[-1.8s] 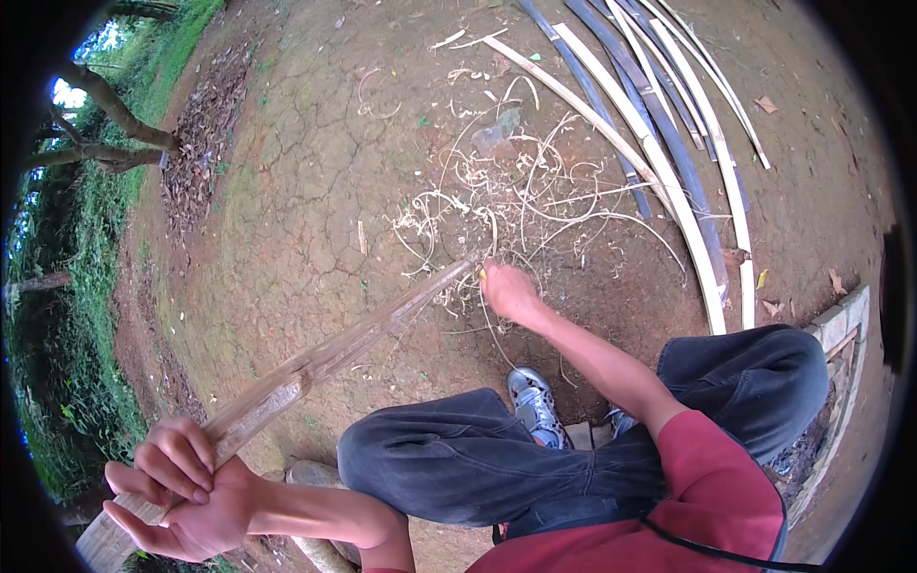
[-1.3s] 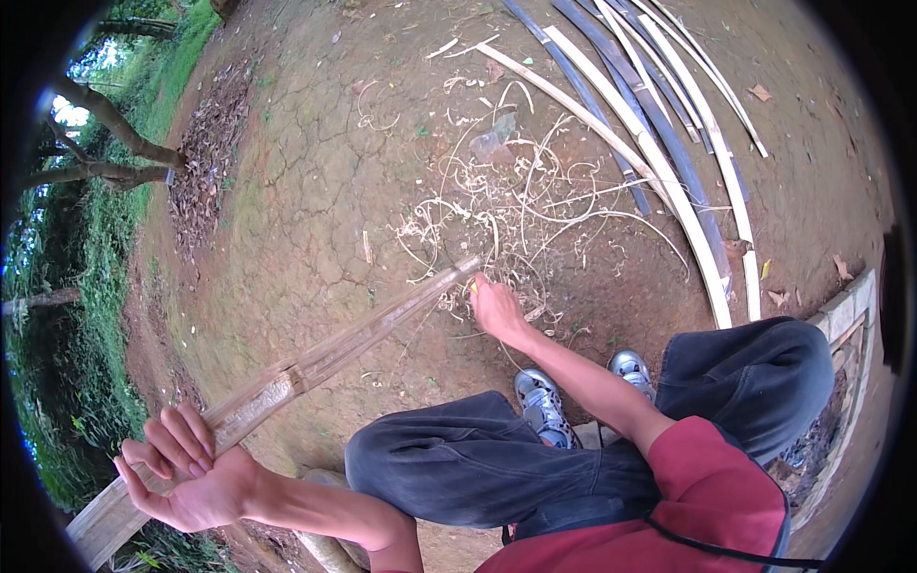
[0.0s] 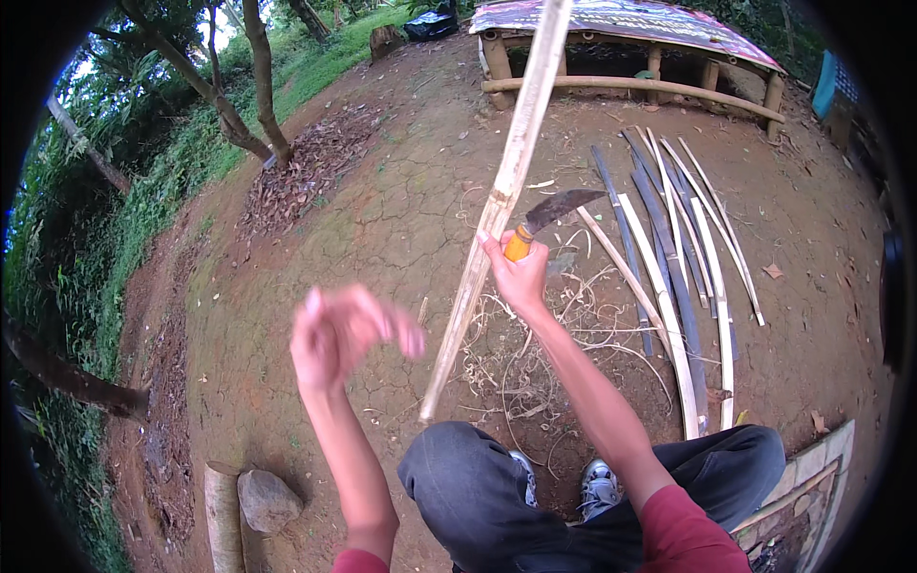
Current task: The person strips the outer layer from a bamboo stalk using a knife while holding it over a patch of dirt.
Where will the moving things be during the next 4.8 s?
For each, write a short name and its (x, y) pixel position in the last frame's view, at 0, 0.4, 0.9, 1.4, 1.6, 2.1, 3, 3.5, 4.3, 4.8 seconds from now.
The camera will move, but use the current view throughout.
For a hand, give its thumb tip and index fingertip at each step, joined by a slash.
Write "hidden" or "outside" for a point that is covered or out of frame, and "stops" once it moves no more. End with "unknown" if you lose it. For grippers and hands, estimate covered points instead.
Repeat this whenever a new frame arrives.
long split bamboo strip: (502, 201) (473, 294) (365, 336) (432, 282) (435, 285) (443, 286) (492, 295) (514, 298) (486, 287) (458, 302)
curved knife with yellow handle: (542, 218) (543, 272) (505, 318) (486, 304) (516, 317) (511, 309) (499, 304) (553, 330) (557, 339) (528, 336)
left hand: (319, 290)/(393, 330) (331, 396)/(355, 364) (267, 309)/(289, 338) (333, 206)/(351, 253) (340, 216)/(357, 264) (334, 223)/(353, 268) (390, 259)/(388, 300) (432, 289)/(403, 314) (380, 245)/(374, 287) (359, 255)/(360, 296)
right hand: (484, 237)/(498, 260) (487, 278)/(487, 300) (489, 339)/(482, 349) (500, 353)/(512, 317) (528, 354)/(537, 349) (519, 336)/(528, 332) (536, 351)/(538, 345) (562, 349)/(566, 346) (555, 354)/(559, 354) (532, 360)/(539, 359)

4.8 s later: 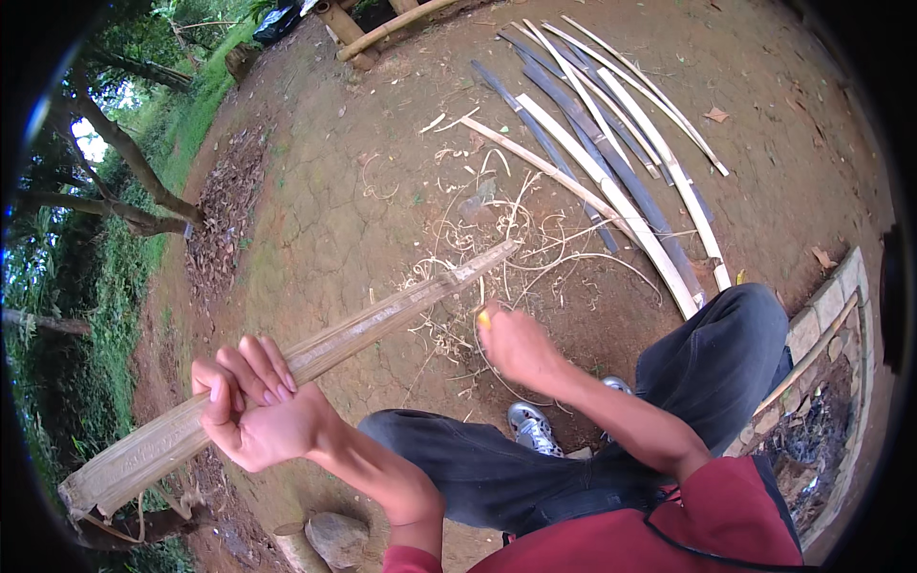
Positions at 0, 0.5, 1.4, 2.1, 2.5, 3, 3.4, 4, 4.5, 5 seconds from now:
long split bamboo strip: (322, 352) (339, 349) (342, 373) (336, 359) (337, 357) (340, 354) (344, 347) (334, 355) (320, 357) (327, 353)
curved knife with yellow handle: (468, 301) (404, 323) (399, 343) (415, 324) (438, 319) (463, 303) (445, 312) (463, 297) (461, 301) (470, 295)
left hand: (204, 375)/(231, 401) (216, 379)/(240, 407) (219, 397)/(248, 424) (221, 390)/(249, 418) (216, 398)/(247, 424) (215, 393)/(244, 421) (210, 389)/(239, 415) stops
right hand: (481, 325)/(491, 318) (447, 355)/(459, 343) (460, 350)/(469, 334) (469, 347)/(478, 334) (475, 337)/(483, 329) (482, 326)/(489, 316) (483, 333)/(489, 322) (476, 320)/(485, 313) (473, 326)/(483, 315) (484, 323)/(491, 314)

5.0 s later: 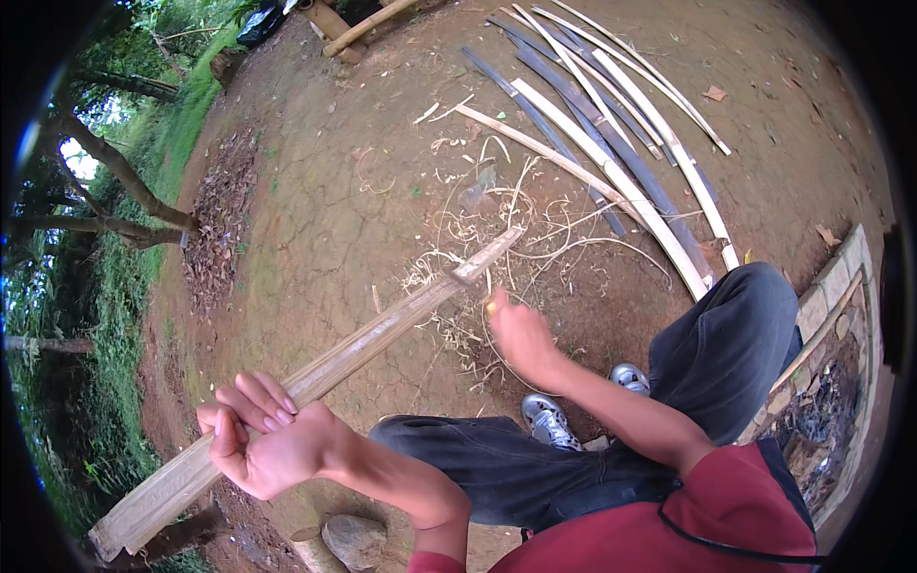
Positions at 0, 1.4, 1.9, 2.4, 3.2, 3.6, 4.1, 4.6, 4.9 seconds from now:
long split bamboo strip: (332, 368) (305, 369) (346, 382) (311, 345) (326, 364) (334, 358) (333, 359) (335, 350) (335, 345)
curved knife with yellow handle: (476, 291) (474, 280) (462, 310) (551, 237) (465, 307) (483, 278) (481, 277) (510, 264) (487, 274)
left hand: (209, 415)/(243, 442) (207, 397)/(234, 421) (243, 431)/(273, 446) (195, 386)/(214, 395) (208, 407)/(234, 426) (209, 419)/(239, 437) (212, 415)/(237, 435) (213, 407)/(238, 425) (206, 402)/(231, 420)
right hand: (492, 319)/(498, 310) (489, 308)/(496, 300) (489, 325)/(491, 310) (542, 270)/(548, 267) (479, 326)/(487, 315) (495, 301)/(502, 296) (495, 297)/(500, 292) (522, 285)/(521, 281) (510, 291)/(514, 289)

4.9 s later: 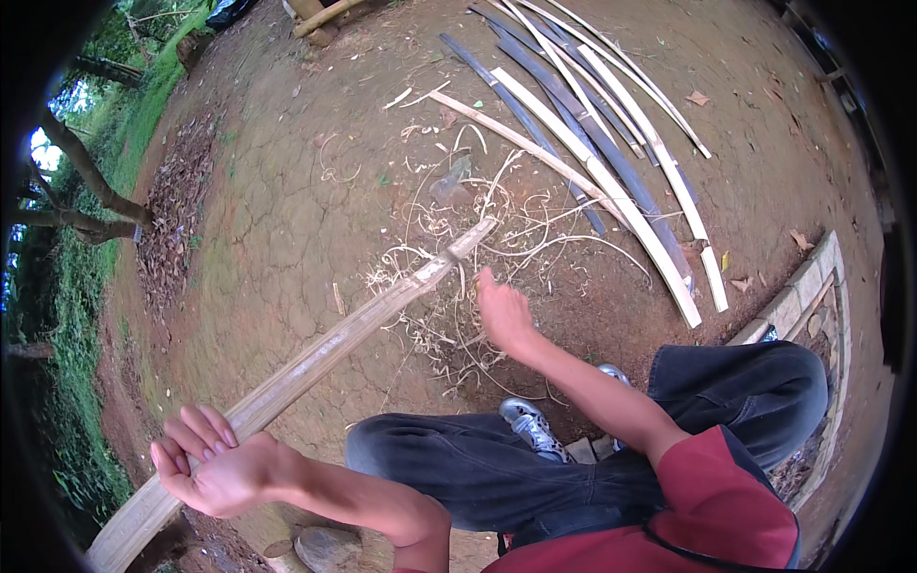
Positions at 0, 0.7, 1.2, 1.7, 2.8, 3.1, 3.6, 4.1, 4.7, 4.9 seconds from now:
long split bamboo strip: (312, 364) (329, 346) (321, 339) (328, 332) (340, 341) (335, 333) (332, 331) (327, 336) (330, 336) (338, 342)
curved knife with yellow handle: (468, 271) (495, 248) (526, 231) (492, 243) (490, 242) (498, 236) (500, 244) (480, 248) (491, 248) (505, 241)
left hand: (160, 444)/(193, 467) (149, 438)/(183, 461) (137, 432)/(184, 450) (133, 427)/(182, 462) (140, 452)/(198, 484) (136, 434)/(192, 474) (135, 433)/(182, 465) (134, 433)/(168, 451) (135, 437)/(184, 469) (139, 450)/(199, 482)
right hand: (494, 290)/(497, 288) (506, 264)/(508, 259) (529, 237)/(532, 236) (506, 264)/(513, 262) (503, 259)/(506, 258) (506, 247)/(512, 246) (508, 255)/(512, 253) (492, 268)/(496, 265) (501, 268)/(504, 267) (511, 258)/(513, 254)

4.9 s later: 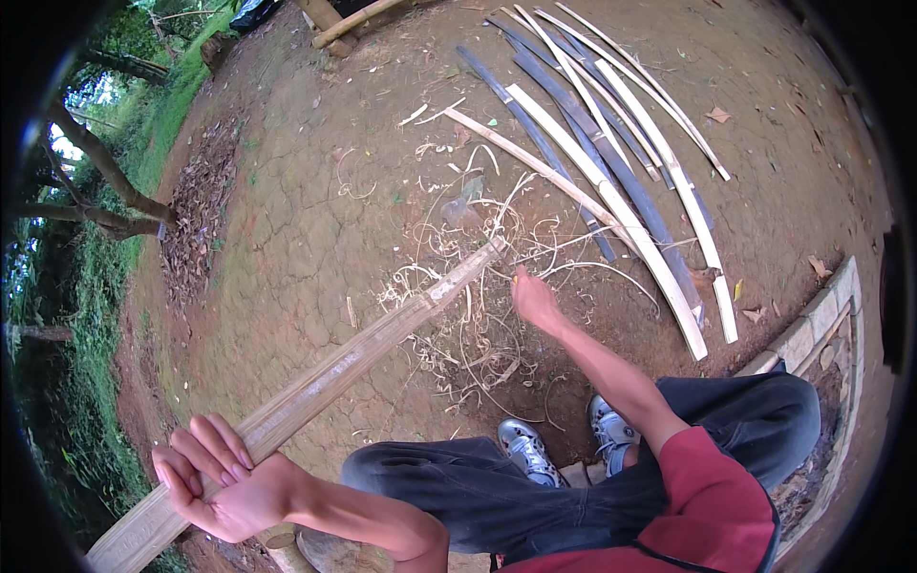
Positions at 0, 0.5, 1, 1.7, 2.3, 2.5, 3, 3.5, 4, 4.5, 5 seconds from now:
long split bamboo strip: (318, 387) (309, 398) (303, 408) (317, 385) (298, 403) (301, 407) (232, 440) (272, 470) (265, 488) (277, 505) (271, 494)
curved knife with yellow handle: (510, 265) (488, 278) (481, 278) (508, 269) (508, 256) (497, 271) (456, 241) (471, 324) (472, 336) (487, 344) (436, 351)
left hand: (156, 466)/(203, 491) (164, 470)/(204, 486) (168, 473)/(209, 493) (159, 464)/(202, 485) (163, 459)/(205, 484) (161, 466)/(206, 490) (123, 452)/(165, 476) (139, 488)/(189, 508) (157, 504)/(203, 519) (171, 520)/(216, 530) (165, 506)/(209, 518)
right hand: (515, 283)/(518, 279) (495, 294)/(497, 293) (496, 293)/(498, 289) (514, 290)/(514, 284) (516, 277)/(516, 272) (515, 285)/(518, 281) (471, 279)/(475, 278) (483, 345)/(477, 375) (477, 347)/(491, 384) (466, 364)/(517, 395) (464, 386)/(470, 367)

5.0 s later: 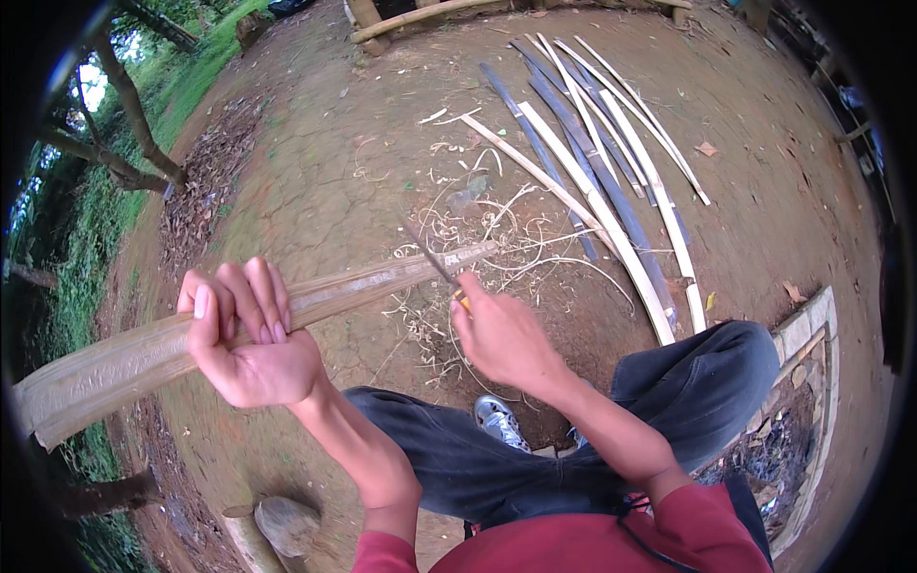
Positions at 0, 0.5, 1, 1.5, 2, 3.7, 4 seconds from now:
long split bamboo strip: (307, 302) (332, 309) (359, 303) (360, 289) (367, 294) (328, 305) (309, 301)
curved knife with yellow handle: (444, 274) (461, 274) (456, 276) (429, 277) (457, 278) (476, 291) (442, 288)
left hand: (192, 291)/(225, 328) (215, 327)/(244, 354) (242, 342)/(265, 373) (231, 321)/(254, 356) (242, 334)/(258, 364) (197, 325)/(223, 355) (185, 312)/(208, 350)
right hand: (464, 305)/(470, 294) (479, 304)/(480, 298) (486, 302)/(490, 300) (461, 307)/(473, 304) (473, 305)/(483, 304) (485, 303)/(490, 301) (465, 312)/(465, 308)

